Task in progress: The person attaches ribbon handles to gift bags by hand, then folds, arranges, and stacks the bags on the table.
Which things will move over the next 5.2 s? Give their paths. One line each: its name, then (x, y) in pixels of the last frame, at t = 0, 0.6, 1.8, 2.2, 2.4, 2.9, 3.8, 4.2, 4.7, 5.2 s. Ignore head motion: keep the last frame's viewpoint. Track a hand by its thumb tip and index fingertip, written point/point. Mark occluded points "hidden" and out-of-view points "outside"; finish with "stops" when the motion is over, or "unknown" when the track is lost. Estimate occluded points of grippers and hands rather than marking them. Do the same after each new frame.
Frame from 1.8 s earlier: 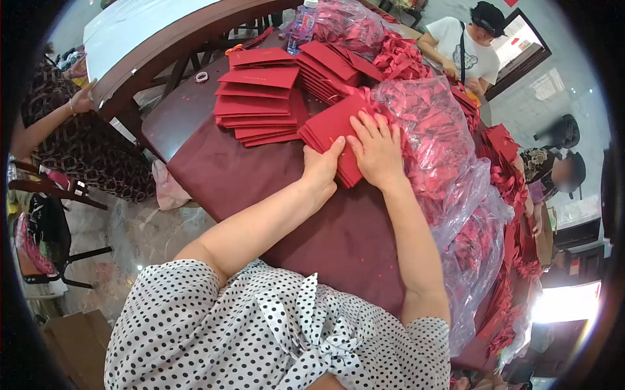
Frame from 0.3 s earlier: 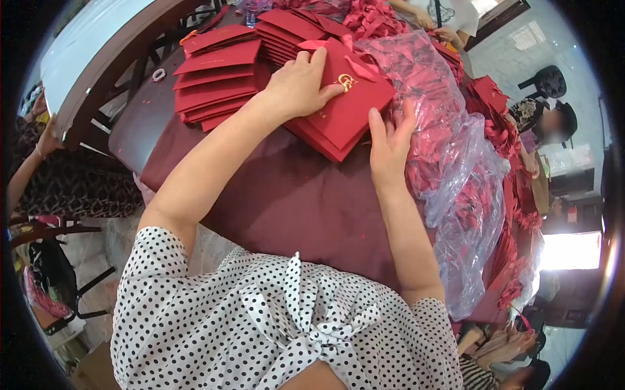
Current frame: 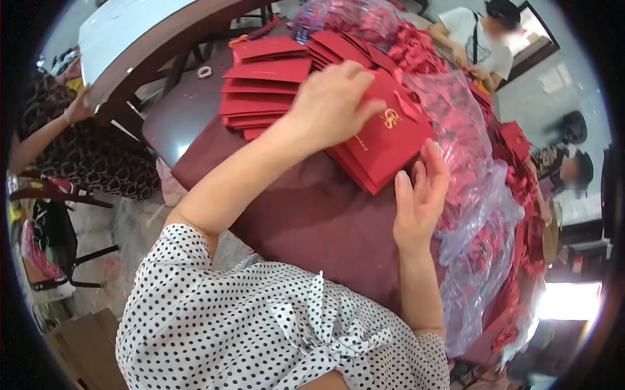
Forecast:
stack of red gift bags with ribbon handles: (379, 132) (368, 150) stops
stack of red gift bags without handles: (264, 88) (267, 89) (264, 81) (262, 63) (275, 40) (382, 257) (373, 266) (367, 269) (364, 265) (416, 263)
left hand: (378, 107)/(368, 78) (265, 51)/(267, 48) (245, 85)/(231, 75) (209, 75)/(231, 67) (210, 74)/(236, 74) (334, 279)/(343, 210) (301, 303)/(360, 239) (322, 306)/(370, 251) (332, 284)/(342, 234) (419, 258)/(413, 224)
right hand: (400, 174)/(432, 145) (292, 46)/(284, 54) (258, 66)/(286, 67) (263, 48)/(267, 44) (301, 20)/(301, 16) (369, 305)/(433, 252) (395, 322)/(402, 307) (356, 326)/(358, 297) (390, 345)/(423, 255) (432, 260)/(441, 245)

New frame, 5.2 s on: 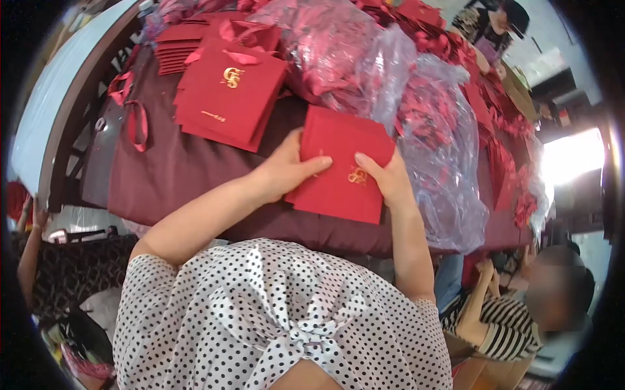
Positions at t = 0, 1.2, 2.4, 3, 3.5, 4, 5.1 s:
stack of red gift bags with ribbon handles: (229, 93) (201, 73) (199, 87) (181, 60) (196, 63) (173, 93) (186, 87)
stack of red gift bags without handles: (342, 168) (289, 166) (280, 163) stops
left hand: (332, 160)/(315, 131) (255, 113)/(246, 95) (188, 64)/(192, 66) (164, 86)/(162, 52) (174, 99)/(168, 74) (165, 99)/(165, 69) (168, 116)/(151, 78)
right hand: (358, 156)/(367, 137) (299, 176)/(348, 131) (199, 69)/(210, 65) (191, 81)/(192, 58) (186, 26)/outside (144, 109)/(142, 46) (217, 107)/(207, 83)

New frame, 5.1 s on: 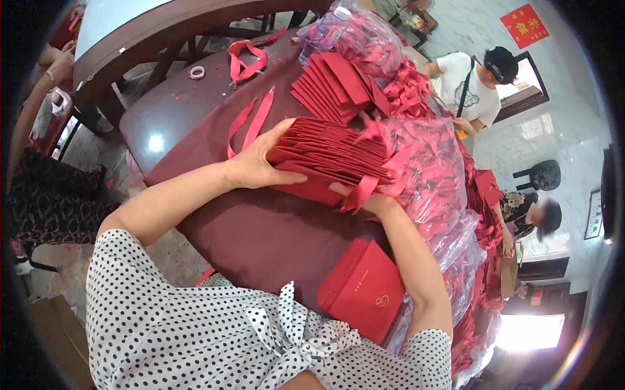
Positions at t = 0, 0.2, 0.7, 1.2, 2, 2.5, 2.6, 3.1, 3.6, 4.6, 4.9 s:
stack of red gift bags with ribbon handles: (327, 159) (329, 162) (332, 164) (327, 157) (326, 156) (328, 154) (328, 154) (333, 144) (337, 137) (335, 149) (334, 152)
single red gift bag: hidden hidden hidden hidden hidden (321, 179) (312, 181) (315, 173) (323, 171) (416, 175) (433, 129)
left hand: (304, 183)/(316, 126) (302, 178)/(312, 130) (298, 191)/(306, 126) (301, 191)/(305, 118) (310, 136)/(319, 110) (312, 128)/(318, 104) (311, 129)/(320, 106) (313, 125)/(321, 84) (308, 160)/(313, 147) (311, 145)/(311, 142) (315, 150)/(313, 147)
right hand: (329, 192)/(333, 158) (378, 226)/(366, 195) (423, 143)/(380, 122) (331, 204)/(347, 163) (352, 206)/(352, 196) (338, 223)/(340, 211) (337, 215)/(342, 198) (334, 211)/(339, 192) (359, 177)/(360, 176) (490, 148)/(498, 137) (496, 125)/(498, 119)

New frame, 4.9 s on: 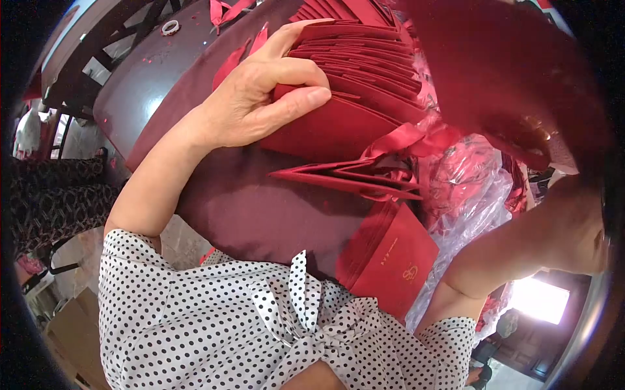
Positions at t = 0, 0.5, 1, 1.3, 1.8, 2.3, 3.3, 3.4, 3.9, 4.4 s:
stack of red gift bags with ribbon handles: (352, 97) (342, 93) (341, 100) (351, 96) (344, 92) (347, 94) (348, 98) (347, 96) (354, 102) (353, 110)
single red gift bag: (498, 78) (530, 221) hidden hidden hidden hidden hidden hidden hidden hidden
left hand: (322, 96)/(320, 92) (322, 92)/(320, 92) (302, 64)/(327, 89) (299, 57)/(331, 93) (275, 48)/(345, 50) (315, 84)/(317, 39) (297, 74)/(330, 75) (301, 77)/(325, 70) (309, 116)/(328, 69) (311, 122)/(323, 71)

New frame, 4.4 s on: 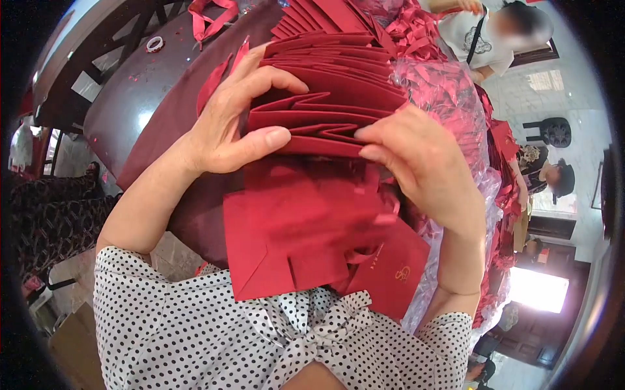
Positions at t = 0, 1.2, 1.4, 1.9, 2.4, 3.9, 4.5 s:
stack of red gift bags with ribbon handles: (324, 127) (321, 130) (325, 128) (328, 170) (310, 194) (326, 119) (303, 125)
left hand: (283, 142)/(295, 88) (256, 99)/(281, 112) (263, 105)/(275, 130) (293, 150)/(251, 122) (224, 265)/(278, 186) (291, 152)/(290, 96) (289, 150)/(286, 98)
right hand: (369, 151)/(373, 140) (353, 143)/(377, 89) (380, 109)/(388, 36) (456, 101)/(372, 95) (374, 271)/(342, 186) (393, 195)/(416, 73) (335, 143)/(343, 90)

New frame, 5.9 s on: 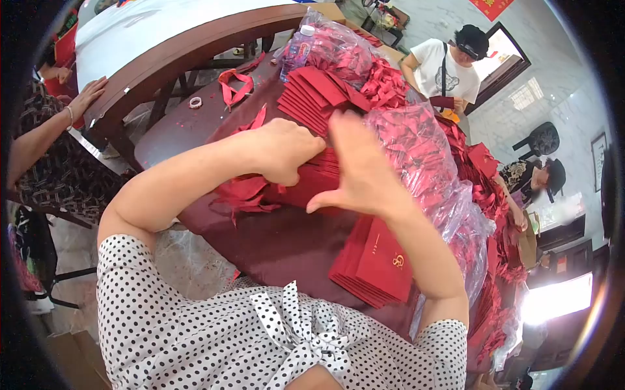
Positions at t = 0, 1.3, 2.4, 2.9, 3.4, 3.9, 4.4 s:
stack of red gift bags with ribbon handles: (303, 175) (321, 148) (293, 178) (223, 142) (222, 134) (222, 127) (267, 131)
left hand: (288, 175)/(302, 152) (292, 198)/(312, 198) (282, 169)/(276, 144) (221, 131)/(226, 124) (226, 119)/(224, 111) (227, 103)/(222, 98) (258, 104)/(260, 90)
right hand: (311, 193)/(336, 118) (333, 154)/(353, 142) (308, 176)/(300, 168) (237, 176)/(247, 187) (223, 176)/(242, 125) (392, 151)/(397, 127) (434, 256)/(439, 242)

